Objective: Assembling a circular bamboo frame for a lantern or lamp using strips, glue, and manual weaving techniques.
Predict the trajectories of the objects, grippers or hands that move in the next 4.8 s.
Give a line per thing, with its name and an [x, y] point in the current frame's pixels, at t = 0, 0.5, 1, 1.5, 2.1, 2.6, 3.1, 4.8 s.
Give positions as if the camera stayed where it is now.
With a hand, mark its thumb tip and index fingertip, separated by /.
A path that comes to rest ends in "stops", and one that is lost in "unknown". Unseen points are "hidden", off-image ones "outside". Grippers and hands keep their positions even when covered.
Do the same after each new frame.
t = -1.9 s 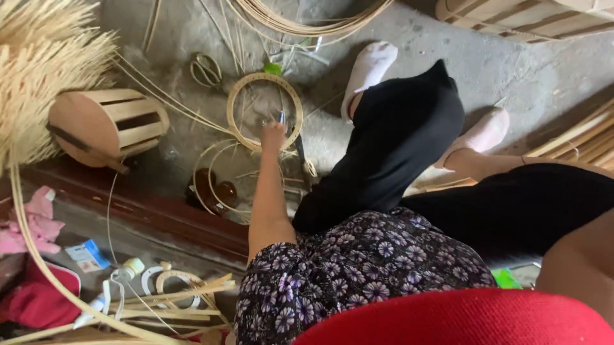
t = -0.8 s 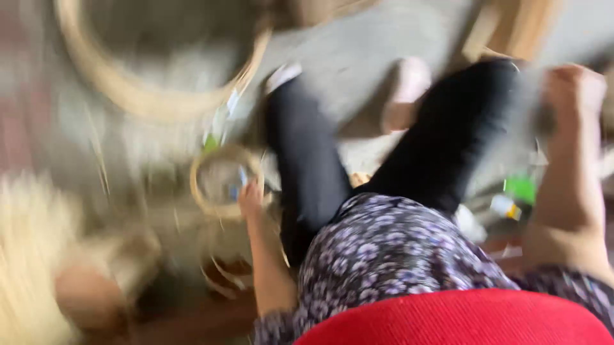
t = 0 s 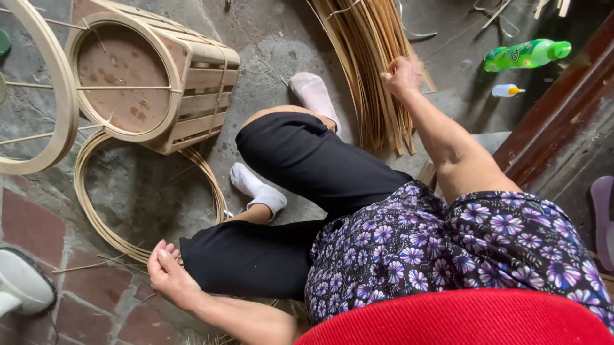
tied bundle of bamboo strips: [369, 53] [356, 55] [384, 38] [371, 31] [329, 16] [334, 30] [313, 76] [313, 76]
flat wide bamboo strip: hidden hidden hidden hidden hidden [370, 47] [361, 52] [264, 65]
left hand: [160, 251]/[161, 243] [210, 229]/[200, 221] [219, 215]/[210, 209] [220, 215]/[210, 209] [221, 210]/[212, 204] [213, 206]/[205, 199] [204, 194]/[195, 186] [214, 131]/[207, 122]
right hand: [381, 75]/[395, 66] [354, 108]/[398, 76] [368, 100]/[417, 60] [376, 91]/[409, 63] [346, 74]/[359, 43] [370, 53]/[372, 49] [355, 45]/[358, 47] [287, 79]/[276, 77]

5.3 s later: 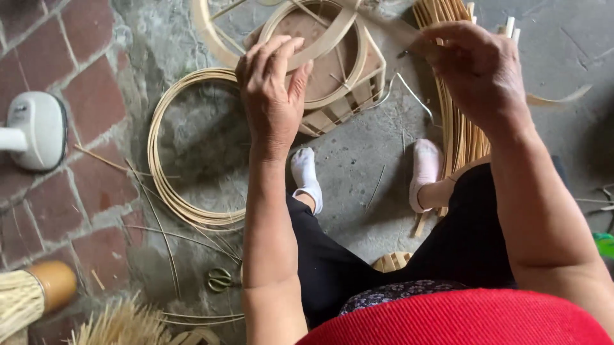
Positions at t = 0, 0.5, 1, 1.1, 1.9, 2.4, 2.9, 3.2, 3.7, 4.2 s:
round bamboo lamp frame with spokes: [293, 43] [293, 6] [300, 4] [302, 3] [306, 4] [304, 1] outside outside outside outside
flat wide bamboo strip: [422, 43] [526, 96] [535, 94] [516, 101] [486, 126] [469, 129] [467, 128] [366, 47] [467, 155] [449, 136]
left hand: [306, 56]/[295, 39] [315, 52]/[308, 32] [324, 48]/[312, 29] [328, 47]/[314, 29] [336, 46]/[321, 31] [336, 44]/[321, 29] [335, 46]/[322, 28] [336, 41]/[324, 23] [341, 41]/[331, 23] [347, 38]/[331, 26]
right hand: [435, 43]/[429, 43] [421, 63]/[426, 58] [436, 59]/[438, 55] [430, 58]/[429, 54] [403, 73]/[402, 74] [392, 75]/[391, 79] [386, 59]/[385, 63] [376, 55]/[373, 66] [383, 57]/[377, 65] [391, 57]/[387, 62]

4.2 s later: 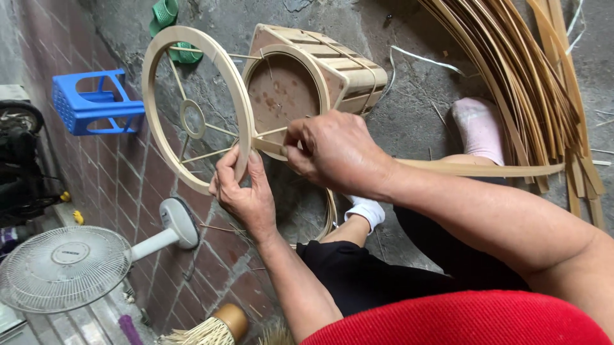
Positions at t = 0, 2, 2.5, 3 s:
round bamboo lamp frame with spokes: [232, 110] hidden hidden [226, 123]
flat wide bamboo strip: [413, 167] hidden hidden [412, 139]
right hand: [290, 149]/[294, 148] outside unknown

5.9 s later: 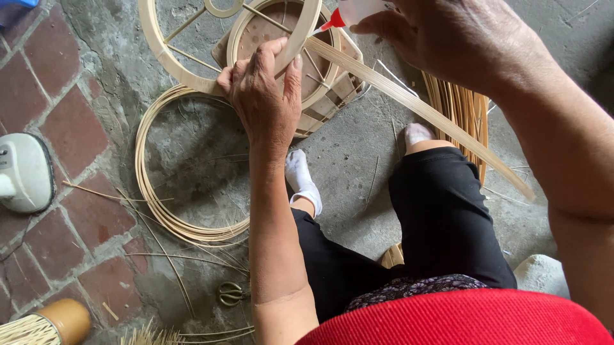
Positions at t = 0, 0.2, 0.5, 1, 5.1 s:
glue bottle with red nozzle: [357, 11] [357, 18] [355, 24] [361, 22] hidden
left hand: [298, 54]/[284, 43] [298, 57]/[284, 43] [300, 57]/[287, 44] [303, 56]/[289, 43] [252, 150]/[254, 145]
right hand: [366, 31]/[380, 4] [364, 34]/[366, 4] [359, 40]/[355, 11] [365, 42]/[357, 16] unknown

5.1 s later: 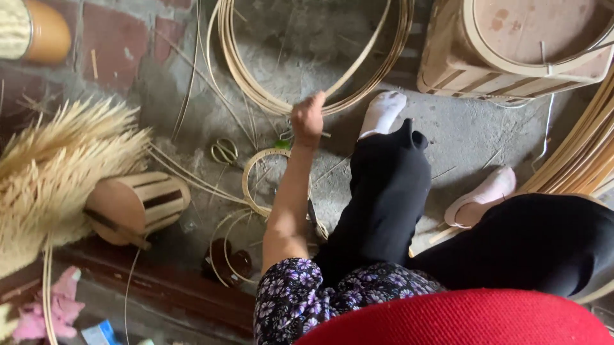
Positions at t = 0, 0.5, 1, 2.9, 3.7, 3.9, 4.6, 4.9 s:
flat wide bamboo strip: hidden hidden outside hidden outside outside [584, 140] [609, 164]
large thin bamboo hoop: [341, 81] [254, 80] [177, 136] [384, 114] [379, 114] [384, 114] [383, 107] [424, 98]
left hand: [318, 98]/[322, 94] [226, 115]/[227, 105] [115, 161]/[118, 156] [353, 133]/[351, 127] [362, 119]/[369, 110] [363, 116]/[369, 108] [367, 108]/[381, 101] [391, 100]/[405, 97]

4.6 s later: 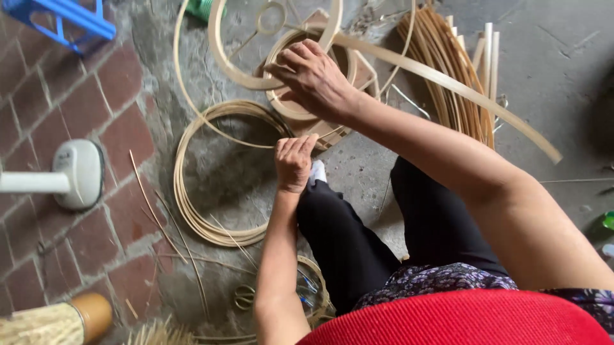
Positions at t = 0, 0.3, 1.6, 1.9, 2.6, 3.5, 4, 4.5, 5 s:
round bamboo lamp frame with spokes: [293, 43] [295, 20] stops
flat wide bamboo strip: [456, 86] [474, 94] [517, 99] [472, 117] [458, 135] [449, 145] [447, 145] [444, 145] [441, 130]
large thin bamboo hoop: [321, 137] [340, 116] [351, 93] [359, 86] [356, 82] [355, 82] [356, 82] [354, 85] [358, 96]
left hand: [311, 143]/[316, 134] [317, 130]/[325, 123] [324, 106]/[327, 98] [337, 97]/[338, 91] [342, 93]/[340, 87] [343, 94]/[340, 89] [345, 93]/[340, 88] [342, 95]/[337, 90] [327, 112]/[330, 106]
right hand: [284, 94]/[276, 66] [378, 121]/[379, 103] [444, 110]/[441, 106] [391, 90]/[390, 87] [387, 89]/[386, 85] [382, 94]/[380, 89] [381, 91]/[378, 87] [379, 95]/[381, 89] [453, 94]/[449, 92]

